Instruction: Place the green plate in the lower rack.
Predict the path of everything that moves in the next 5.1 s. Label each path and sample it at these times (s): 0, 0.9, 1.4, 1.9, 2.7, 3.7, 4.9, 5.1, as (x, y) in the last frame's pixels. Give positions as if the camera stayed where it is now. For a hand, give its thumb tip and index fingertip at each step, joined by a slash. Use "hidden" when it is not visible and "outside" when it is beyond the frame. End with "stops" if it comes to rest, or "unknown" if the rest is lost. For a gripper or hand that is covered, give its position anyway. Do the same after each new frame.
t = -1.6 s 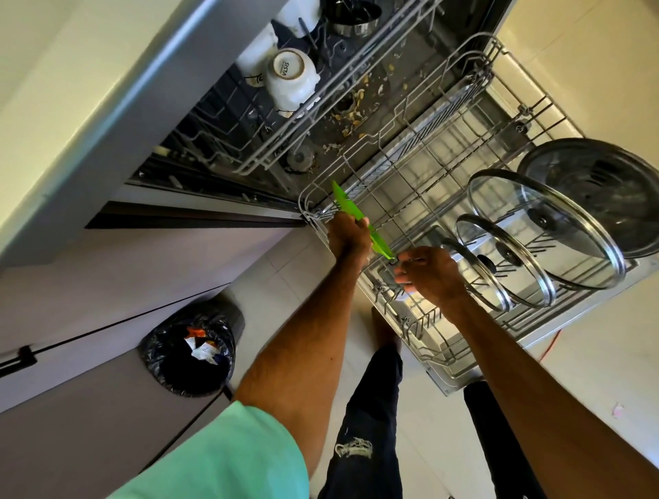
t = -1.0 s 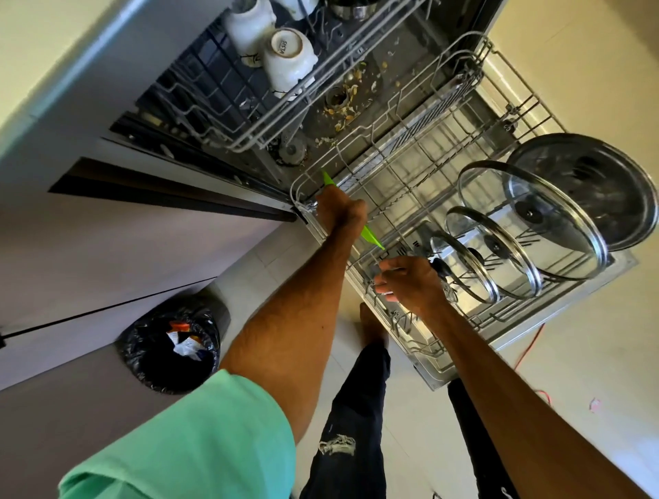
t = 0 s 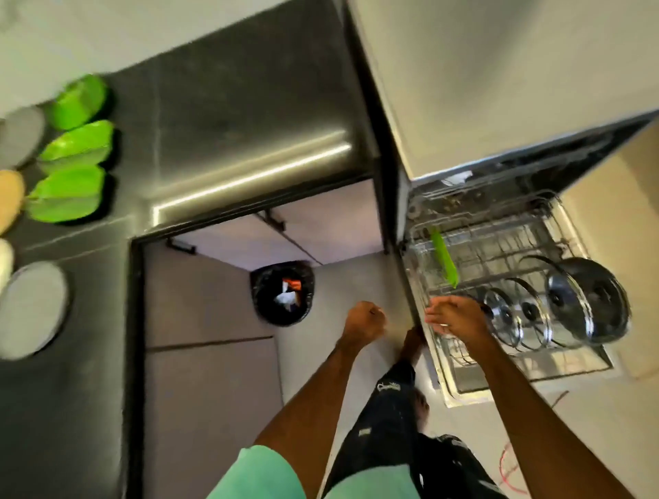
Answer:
green leaf-shaped plate: (66, 194) (66, 194) (66, 194) (60, 196) outside (290, 223) (470, 234) (477, 227)
green leaf-shaped plate: (76, 147) (76, 147) (76, 147) (76, 150) (89, 146) (374, 227) (524, 243) (520, 246)
left hand: (381, 318)/(383, 325) (54, 269)/(65, 267) (55, 220)/(53, 229) (68, 212)/(73, 221) (7, 181)/(38, 177) (279, 218)/(298, 223) (445, 262)/(442, 257) (457, 252)/(450, 250)
right hand: (436, 311)/(431, 307) (100, 243)/(96, 245) (88, 169)/(85, 171) (87, 144)/(98, 149) (87, 170)/(78, 170) (300, 302)/(315, 237) (529, 260)/(534, 252) (522, 258)/(529, 254)

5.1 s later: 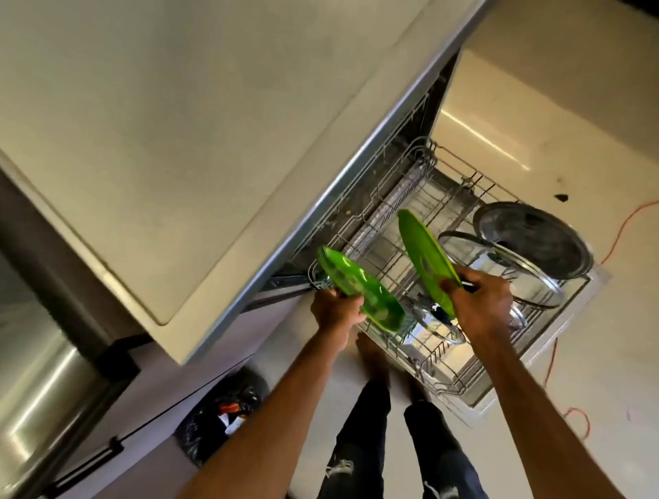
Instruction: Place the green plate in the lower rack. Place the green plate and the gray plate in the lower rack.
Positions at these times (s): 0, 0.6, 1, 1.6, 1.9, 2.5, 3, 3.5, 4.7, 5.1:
green leaf-shaped plate: (360, 290) (363, 267) (369, 267) (373, 260) (374, 258) (368, 265) (368, 265) (368, 265) (368, 265) hidden
green leaf-shaped plate: (429, 261) (436, 248) (435, 240) (425, 243) (402, 239) (368, 252) (369, 249) (370, 247) (381, 264) hidden
left hand: (366, 304)/(357, 303) (366, 273)/(355, 272) (374, 279)/(359, 275) (375, 260)/(364, 260) (364, 256)/(350, 256) (349, 273)/(347, 269) (354, 274)/(357, 269) (355, 275)/(359, 272) (372, 328)/(375, 326) (180, 490)/(198, 471)
right hand: (441, 279)/(445, 266) (444, 264)/(448, 251) (444, 256)/(445, 241) (436, 256)/(438, 241) (427, 259)/(423, 247) (397, 275)/(391, 263) (400, 271)/(395, 258) (392, 267)/(390, 256) (416, 284)/(417, 272) (164, 412)/(169, 391)

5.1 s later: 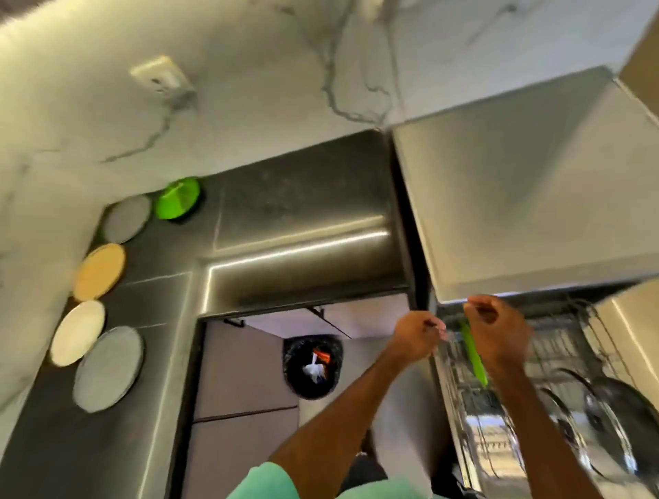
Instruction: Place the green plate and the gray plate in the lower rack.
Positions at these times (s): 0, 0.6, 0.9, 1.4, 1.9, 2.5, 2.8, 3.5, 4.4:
round green plate: (178, 199) (178, 199) (178, 199) (178, 199) (178, 199) (177, 199) (170, 201) (110, 267) (133, 269)
small gray speckled plate: (127, 218) (127, 218) (127, 218) (127, 218) (127, 218) (127, 218) (127, 218) (125, 219) (184, 242)
left hand: (434, 335)/(438, 336) (211, 320)/(221, 315) (180, 312)/(185, 308) (162, 288)/(167, 287) (155, 274)/(155, 272) (151, 266)/(154, 264) (144, 251)/(150, 252) (95, 281)/(99, 280) (120, 282)/(122, 283)
right hand: (468, 308)/(470, 304) (227, 296)/(226, 290) (200, 284)/(198, 280) (183, 248)/(183, 244) (167, 225)/(175, 229) (179, 205)/(189, 214) (178, 211)/(175, 215) (131, 232)/(129, 220) (191, 238)/(200, 230)

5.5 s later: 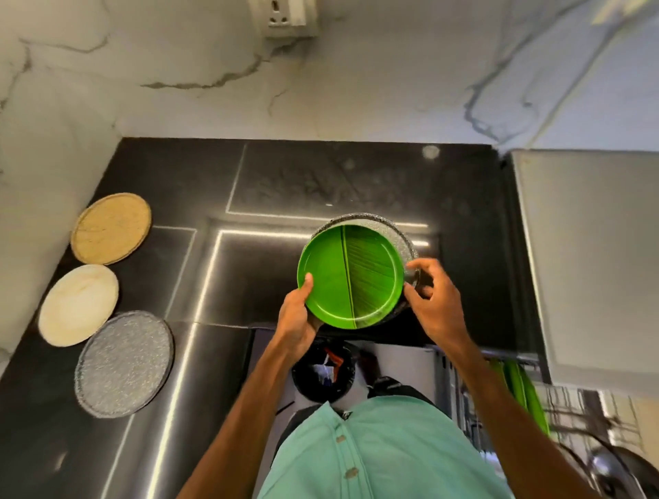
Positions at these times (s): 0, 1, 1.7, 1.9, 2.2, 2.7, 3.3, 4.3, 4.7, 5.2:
round green plate: (350, 277) outside (612, 463) (594, 434) (568, 411) (547, 399) (559, 405) (554, 403) stops
small gray speckled plate: (368, 252) (573, 487) (565, 413) (568, 405) (566, 399) (575, 404) (573, 408) (568, 405) (567, 404) (641, 418)
left hand: (312, 279)/(329, 281) outside/(575, 487) (566, 431)/(567, 400) (564, 425)/(579, 398) (568, 424)/(584, 395) (579, 426)/(603, 403) (579, 421)/(600, 399) (575, 420)/(595, 397) (591, 420)/(609, 397) (562, 412)/(568, 390)
right hand: (404, 285)/(411, 265) outside (608, 498)/(608, 495) (587, 463)/(586, 457) (575, 435)/(572, 432) (553, 419)/(544, 412) (571, 424)/(559, 423) (556, 416)/(558, 412) (608, 425)/(581, 433) outside

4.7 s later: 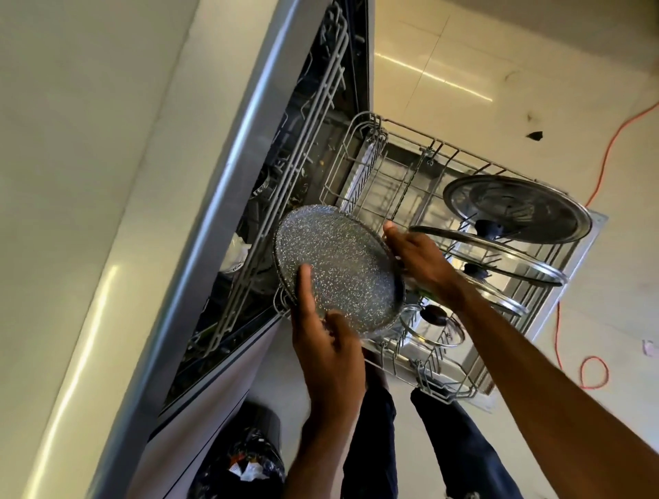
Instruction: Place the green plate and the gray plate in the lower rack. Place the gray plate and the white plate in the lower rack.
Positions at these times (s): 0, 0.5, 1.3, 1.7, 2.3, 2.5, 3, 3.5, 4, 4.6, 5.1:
small gray speckled plate: (339, 270) (395, 167) (363, 203) (363, 202) (367, 217) stops
left hand: (332, 311)/(303, 261) (350, 277)/(328, 244) (368, 293)/(344, 256) (371, 295)/(343, 261) (361, 298)/(340, 265) (349, 295)/(339, 264) (316, 405)/(318, 352) unknown
right hand: (384, 230)/(390, 262) (441, 166)/(438, 134) (386, 200)/(376, 177) (385, 201)/(376, 181) (384, 227)/(383, 202) (383, 231)/(388, 203) (351, 388)/(347, 361) outside unknown

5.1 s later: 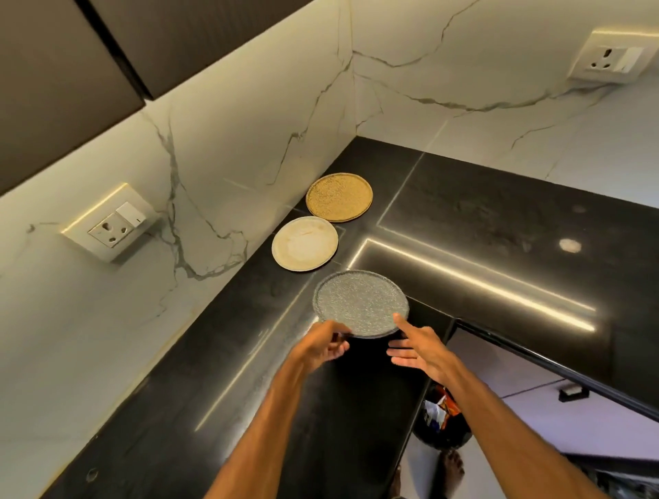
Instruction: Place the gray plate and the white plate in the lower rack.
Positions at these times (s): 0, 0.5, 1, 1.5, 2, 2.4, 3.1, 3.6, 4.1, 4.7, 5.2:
large gray speckled plate: (360, 303) (411, 301) (436, 311) (437, 341) (511, 340) (644, 417) outside outside outside outside outside
white plate: (305, 244) (303, 245) (366, 300) (378, 336) (419, 322) (514, 356) outside outside outside outside outside
left hand: (349, 335)/(349, 336) (334, 274)/(321, 255) (371, 338)/(368, 333) (357, 353)/(336, 333) (405, 346)/(402, 343) (523, 408)/(516, 394) outside outside outside outside outside
right hand: (390, 320)/(391, 333) (434, 319)/(433, 318) (459, 335)/(457, 331) (460, 376)/(461, 372) (532, 391)/(535, 388) outside outside outside outside outside outside

